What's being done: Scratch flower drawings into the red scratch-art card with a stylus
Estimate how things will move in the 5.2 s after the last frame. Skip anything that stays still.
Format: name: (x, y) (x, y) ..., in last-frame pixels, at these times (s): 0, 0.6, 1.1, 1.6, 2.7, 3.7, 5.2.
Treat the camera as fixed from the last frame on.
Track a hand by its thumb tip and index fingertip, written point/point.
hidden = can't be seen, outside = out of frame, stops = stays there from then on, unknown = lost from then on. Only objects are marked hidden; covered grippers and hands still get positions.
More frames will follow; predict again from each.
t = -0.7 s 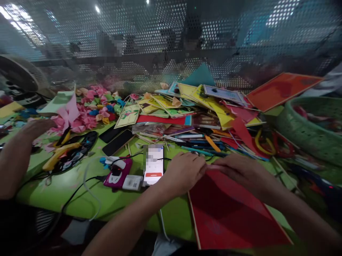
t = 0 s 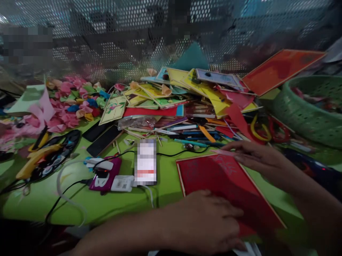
pink stylus pen: (229, 153) (215, 172) (211, 173) (211, 172) (210, 171) (214, 170) (217, 171)
left hand: outside/(231, 232) outside/(229, 234) (243, 254)/(228, 236) stops
right hand: (231, 155)/(222, 152) (213, 172)/(204, 170) (209, 172)/(200, 169) (209, 172)/(201, 169) (210, 171)/(201, 169) (212, 169)/(204, 168) (214, 171)/(206, 170)

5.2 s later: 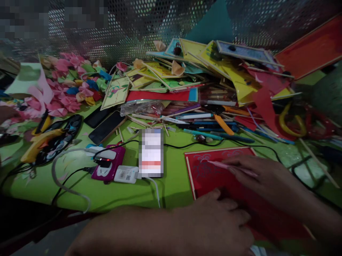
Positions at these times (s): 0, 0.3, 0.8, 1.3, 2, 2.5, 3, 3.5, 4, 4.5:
pink stylus pen: (232, 168) (230, 167) (226, 167) (225, 170) (225, 169) (225, 168) (228, 167) (227, 167) (232, 167) (231, 168)
right hand: (229, 168)/(219, 165) (228, 166)/(217, 164) (226, 166)/(215, 164) (224, 168)/(211, 165) (223, 168)/(210, 165) (224, 168)/(211, 164) (227, 166)/(217, 165) stops

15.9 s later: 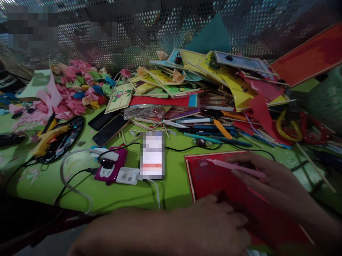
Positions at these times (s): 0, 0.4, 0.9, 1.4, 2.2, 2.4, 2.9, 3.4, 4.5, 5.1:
pink stylus pen: (236, 168) (229, 175) (225, 176) (224, 177) (226, 175) stops
right hand: (233, 168)/(226, 163) (225, 176)/(216, 171) (222, 176)/(212, 171) (221, 179)/(211, 173) (224, 175)/(212, 169) (225, 174)/(215, 169) stops

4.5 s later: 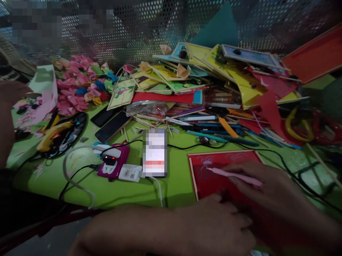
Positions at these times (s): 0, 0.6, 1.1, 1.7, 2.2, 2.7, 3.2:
right hand: (232, 175)/(221, 171) (231, 174)/(220, 169) (229, 174)/(219, 169) (230, 176)/(218, 171) (228, 175)/(217, 169) (226, 177)/(215, 170) (225, 180)/(213, 174)

